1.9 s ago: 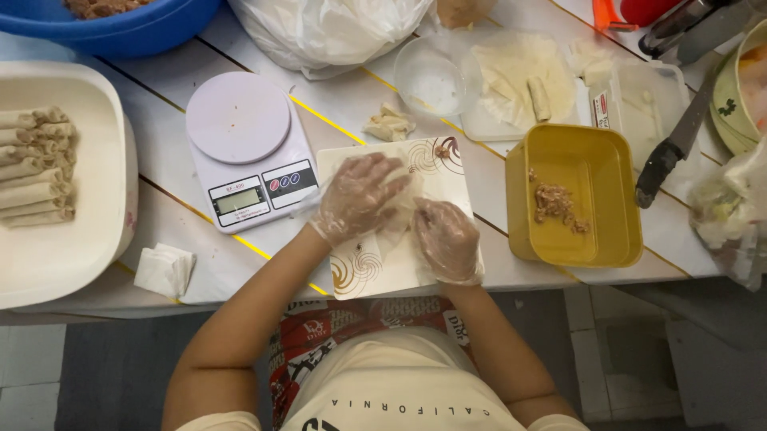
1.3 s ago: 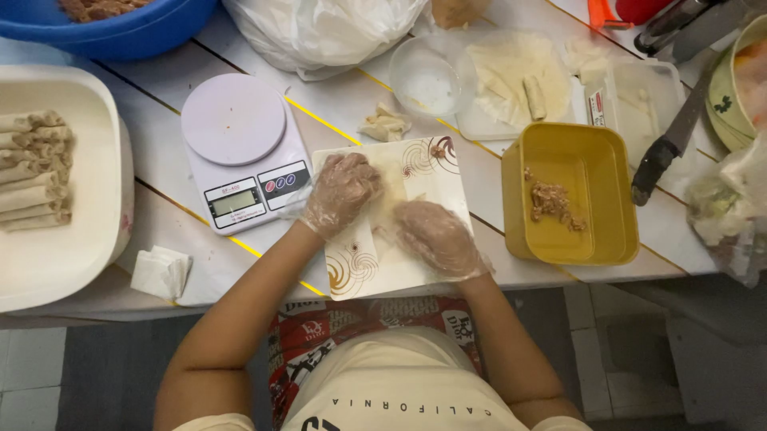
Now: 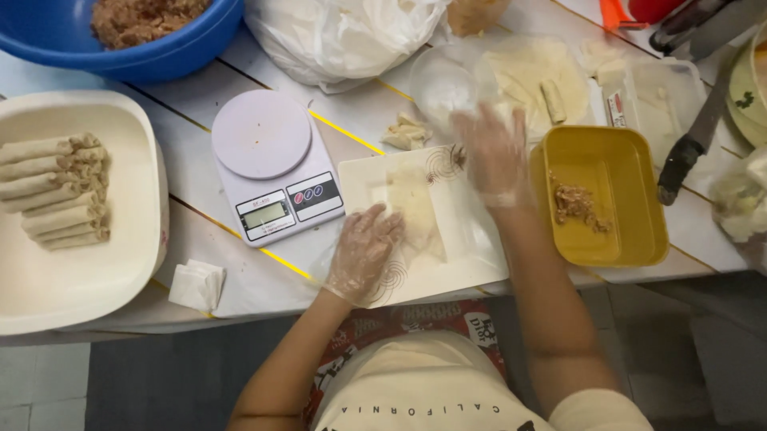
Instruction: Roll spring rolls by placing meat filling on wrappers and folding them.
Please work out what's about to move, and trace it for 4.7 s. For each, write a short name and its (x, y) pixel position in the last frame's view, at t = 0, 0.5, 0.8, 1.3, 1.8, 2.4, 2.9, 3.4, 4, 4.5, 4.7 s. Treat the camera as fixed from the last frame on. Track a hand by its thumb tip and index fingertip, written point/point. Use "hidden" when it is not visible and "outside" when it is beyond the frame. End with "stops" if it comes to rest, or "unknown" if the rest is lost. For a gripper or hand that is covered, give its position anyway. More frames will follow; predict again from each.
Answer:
left hand: (395, 238)/(401, 234) (394, 239)/(400, 238) (392, 239)/(397, 239) (408, 251)/(408, 253) (408, 253)/(408, 261) (406, 232)/(404, 231) (413, 234)/(408, 234) (409, 227)/(402, 228) (419, 232)/(407, 233) (407, 237)/(405, 234) (406, 234)/(402, 234)
right hand: (477, 145)/(453, 121) (421, 218)/(388, 192) (450, 226)/(405, 204) (440, 238)/(420, 226) (444, 250)/(428, 239) (439, 247)/(432, 233) (433, 226)/(438, 227) (434, 222)/(442, 221) (444, 223)/(444, 209) (426, 230)/(429, 226) (423, 229)/(424, 223)

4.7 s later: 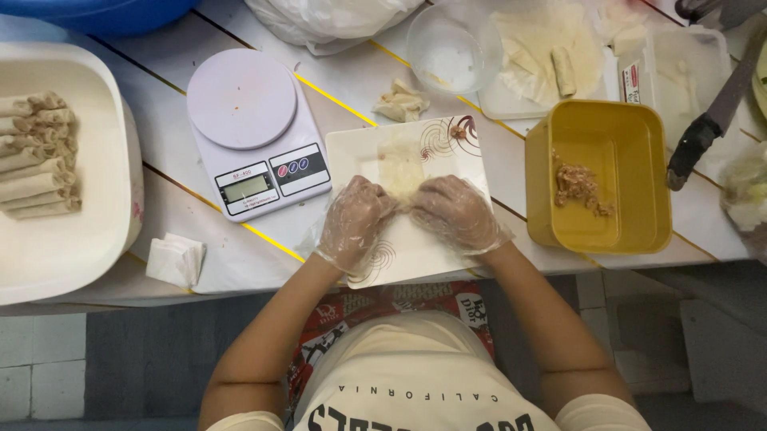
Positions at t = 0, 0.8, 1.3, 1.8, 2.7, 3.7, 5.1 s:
left hand: (394, 214)/(391, 214) (400, 203)/(392, 210) (389, 196)/(389, 196) (394, 193)/(389, 196) (389, 208)/(382, 207) (388, 215)/(386, 212) (393, 234)/(387, 229)
right hand: (413, 209)/(414, 203) (412, 202)/(416, 198) (411, 194)/(412, 191) (423, 182)/(420, 179) (417, 196)/(413, 189) (410, 213)/(412, 206) (420, 222)/(417, 213)

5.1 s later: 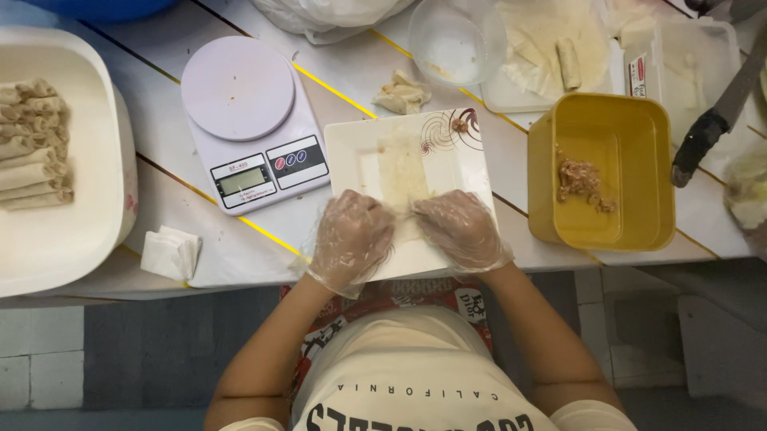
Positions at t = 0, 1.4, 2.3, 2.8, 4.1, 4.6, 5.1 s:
left hand: (392, 229)/(386, 224) (399, 215)/(395, 216) (390, 215)/(387, 217) (397, 213)/(394, 209) (392, 208)/(387, 210) (397, 202)/(391, 206) (401, 197)/(396, 201)
right hand: (420, 217)/(417, 208) (427, 218)/(415, 206) (426, 232)/(423, 218) (427, 205)/(433, 204) (417, 207)/(416, 201) (420, 199)/(418, 188) (420, 192)/(418, 190)

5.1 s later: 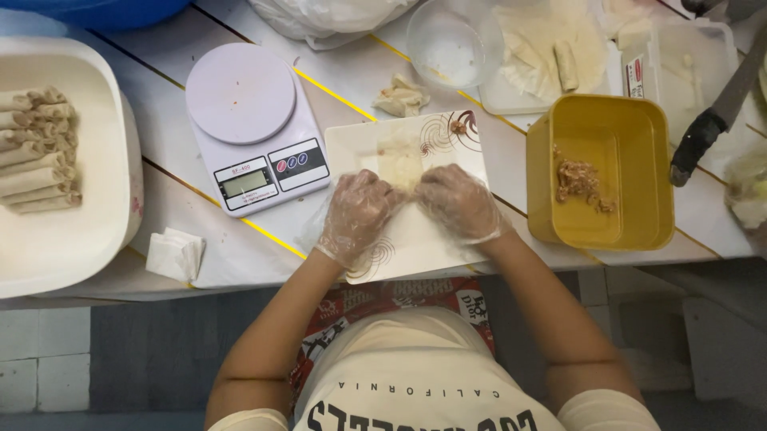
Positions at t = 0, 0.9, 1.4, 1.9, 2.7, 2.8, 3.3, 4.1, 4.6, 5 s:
spring roll wrapper with meat filling: (401, 170) (402, 166) (399, 164) (403, 186) (401, 192) (400, 191) (403, 186) (398, 178) (400, 189) (397, 179)
left hand: (400, 198)/(395, 202) (393, 189)/(388, 192) (393, 182)/(390, 188) (391, 212)/(385, 214) (396, 212)/(388, 217) (397, 208)/(390, 213) (394, 206)/(394, 205) (392, 193)/(393, 193) (387, 199)/(388, 199) (392, 194)/(390, 195)
right hand: (419, 193)/(417, 191) (415, 189)/(414, 186) (412, 177)/(413, 172) (415, 201)/(425, 205) (411, 206)/(416, 209) (411, 205)/(415, 206) (412, 201)/(415, 202) (412, 180)/(415, 174) (413, 190)/(416, 190) (408, 185)/(406, 179)

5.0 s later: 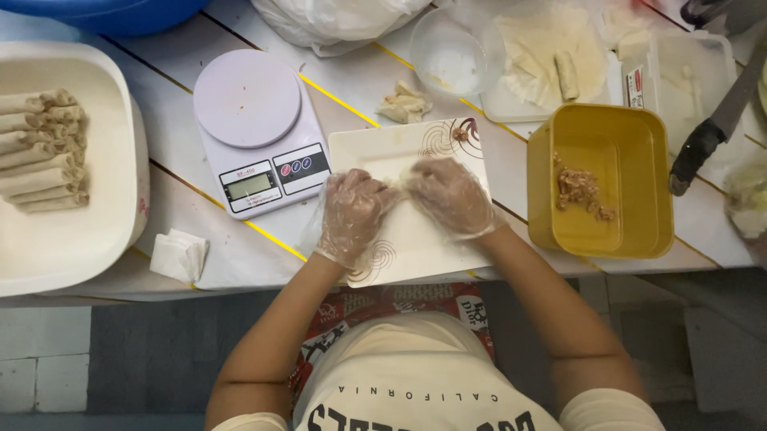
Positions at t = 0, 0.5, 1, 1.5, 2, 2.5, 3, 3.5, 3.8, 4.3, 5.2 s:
spring roll wrapper with meat filling: (399, 183) (394, 174) (401, 190) (399, 206) (401, 203) (395, 210) (403, 215) (401, 219) (402, 227) (406, 218) (400, 224)
left hand: (394, 198)/(391, 199) (390, 187)/(389, 185) (400, 201)/(394, 184) (398, 215)/(394, 195) (397, 218)/(391, 202) (395, 215)/(387, 196) (414, 231)/(407, 211) (418, 234)/(409, 214) (419, 232)/(404, 216) (403, 231)/(393, 214) (395, 246)/(389, 223)
right hand: (409, 189)/(407, 184) (407, 182)/(402, 172) (413, 194)/(406, 186) (417, 212)/(411, 196) (414, 212)/(417, 179) (423, 218)/(427, 205) (418, 218)/(424, 211) (418, 218)/(416, 215) (415, 231)/(421, 208) (419, 228)/(421, 211) (416, 237)/(417, 218)

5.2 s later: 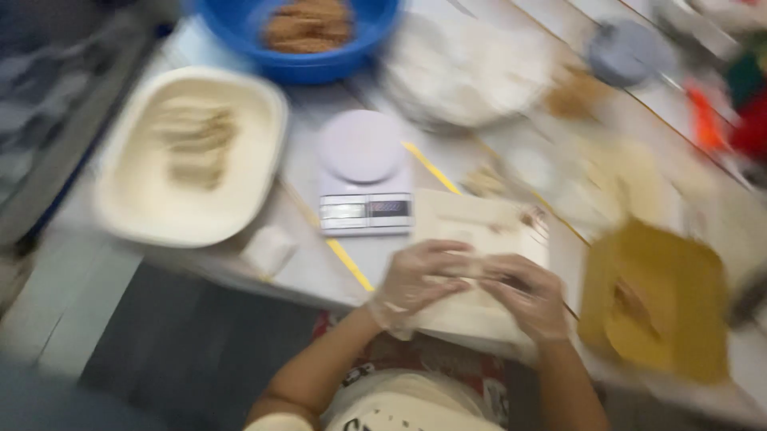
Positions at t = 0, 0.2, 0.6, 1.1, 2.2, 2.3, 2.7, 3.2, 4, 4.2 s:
spring roll wrapper with meat filling: (472, 268) (448, 263) (328, 239) (160, 141) hidden hidden hidden hidden hidden hidden
left hand: (469, 284)/(467, 264) (445, 281)/(443, 262) (312, 260)/(304, 237) (111, 306)/(100, 285) (340, 238)/(337, 244) (372, 218)/(367, 221) (443, 127)/(438, 85) (417, 129)/(408, 97) (404, 128)/(399, 100) (402, 128)/(399, 100)
right hand: (480, 285)/(484, 269) (463, 282)/(462, 267) (347, 246)/(342, 225) (178, 138)/(177, 143) (579, 127)/(578, 110) (548, 197)/(545, 169) (670, 169)/(672, 157) (625, 152)/(622, 149) (592, 178)/(603, 154) (609, 155)/(632, 128)

